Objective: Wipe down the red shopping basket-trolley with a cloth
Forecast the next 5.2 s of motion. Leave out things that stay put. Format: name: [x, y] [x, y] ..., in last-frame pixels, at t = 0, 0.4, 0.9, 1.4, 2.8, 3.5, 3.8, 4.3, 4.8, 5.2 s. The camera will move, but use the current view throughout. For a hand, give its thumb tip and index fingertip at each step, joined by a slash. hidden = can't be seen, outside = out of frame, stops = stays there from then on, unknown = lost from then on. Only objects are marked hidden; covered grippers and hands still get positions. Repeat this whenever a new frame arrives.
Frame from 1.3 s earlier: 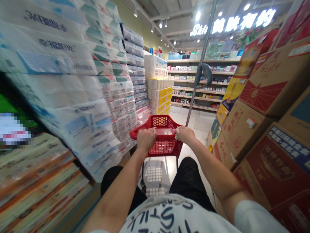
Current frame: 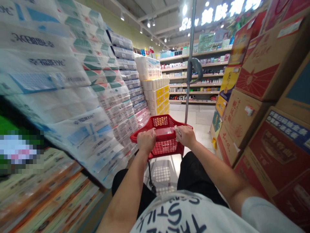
red shopping basket-trolley: [163, 135] [163, 135] [163, 135] [163, 134] [162, 134] [160, 132] stops
small white cloth: [177, 132] [180, 130] [176, 132] [174, 132] [169, 131] [166, 136] hidden hidden hidden hidden
right hand: [177, 130]/[177, 131] [179, 128]/[181, 131] [175, 130]/[177, 133] [173, 130]/[174, 132] [169, 132]/[166, 128] [165, 132]/[162, 129] [162, 131]/[163, 133] [161, 132]/[161, 133] [159, 133]/[158, 133] [158, 133]/[158, 134]

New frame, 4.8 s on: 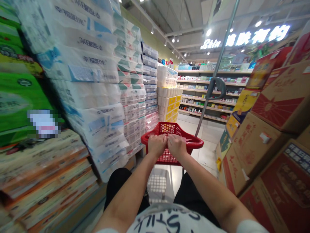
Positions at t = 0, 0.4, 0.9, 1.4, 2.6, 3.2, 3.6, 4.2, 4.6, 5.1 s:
small white cloth: hidden hidden hidden [169, 138] hidden [165, 138] [167, 139] [170, 140] [172, 138] [175, 138]
left hand: [166, 138]/[166, 137] [165, 137]/[165, 136] [165, 137]/[165, 135] [160, 138]/[159, 142] stops
right hand: [169, 138]/[168, 138] [167, 138]/[166, 139] [169, 138]/[168, 139] [168, 140]/[167, 138] [163, 139]/[162, 141] [165, 140]/[164, 138] [167, 137]/[167, 139] [169, 143]/[168, 138] [171, 142]/[169, 137] [175, 142]/[172, 137]

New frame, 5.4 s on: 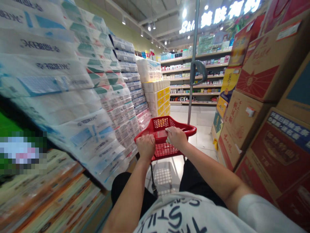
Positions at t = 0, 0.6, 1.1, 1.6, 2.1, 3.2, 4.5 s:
small white cloth: [168, 134] [169, 131] [168, 132] [161, 131] [159, 131] [155, 135] [148, 136]
left hand: [152, 136]/[153, 140] [152, 137]/[152, 140] [151, 136]/[152, 139] [162, 133]/[160, 125] [158, 130]/[158, 129] [152, 133]/[152, 133] [149, 133]/[148, 139]
right hand: [169, 132]/[167, 131] [170, 135]/[167, 132] [168, 135]/[164, 132] [161, 128]/[160, 125] [173, 131]/[175, 135] [177, 132]/[179, 137] [179, 131]/[179, 134]

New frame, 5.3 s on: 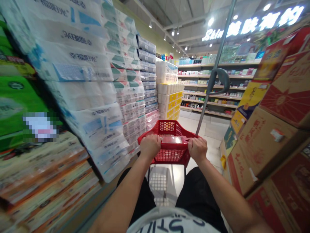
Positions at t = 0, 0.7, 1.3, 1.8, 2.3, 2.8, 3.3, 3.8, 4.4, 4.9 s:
small white cloth: [159, 138] [160, 137] [159, 138] [160, 139] [164, 139] hidden hidden hidden [169, 138] hidden
left hand: [159, 136]/[157, 140] [159, 138]/[157, 141] [157, 137]/[155, 142] [160, 140]/[159, 141] [165, 142]/[166, 138] [166, 135]/[163, 138] [170, 137]/[170, 137] [167, 134]/[166, 135] [170, 137]/[167, 138] [167, 134]/[164, 138]

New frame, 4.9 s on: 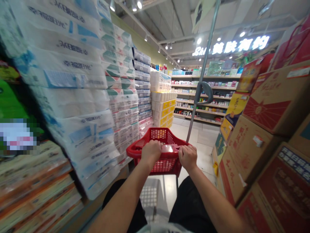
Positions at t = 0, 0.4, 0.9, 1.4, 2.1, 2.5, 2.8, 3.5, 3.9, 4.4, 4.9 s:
small white cloth: hidden hidden hidden [144, 148] [142, 150] [146, 149] [148, 147] [151, 151] [152, 152] [153, 149] [154, 148]
left hand: [160, 143]/[157, 146] [164, 148]/[162, 148] [160, 149]/[159, 143] [142, 146]/[139, 153] [139, 148]/[138, 153] [146, 149]/[142, 154] [149, 149]/[144, 154] [151, 149]/[148, 153] [151, 149]/[148, 153] [153, 149]/[149, 152] [154, 149]/[151, 152]

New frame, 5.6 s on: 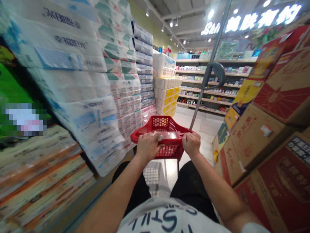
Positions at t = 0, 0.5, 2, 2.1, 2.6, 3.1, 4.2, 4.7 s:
small white cloth: [159, 137] [160, 136] [157, 132] [158, 132] [160, 131] [162, 130] [161, 131] [156, 132]
left hand: [164, 145]/[160, 134] [165, 142]/[161, 133] [165, 142]/[167, 134] [165, 143]/[168, 135] [167, 139]/[169, 133] [165, 132]/[165, 130] [161, 131]/[160, 134] [157, 131]/[155, 136]
right hand: [185, 135]/[183, 139] [172, 142]/[178, 133] [171, 141]/[177, 134] [171, 141]/[177, 134] [171, 141]/[178, 134] [178, 141]/[177, 134] [174, 145]/[174, 136] [171, 147]/[170, 138]

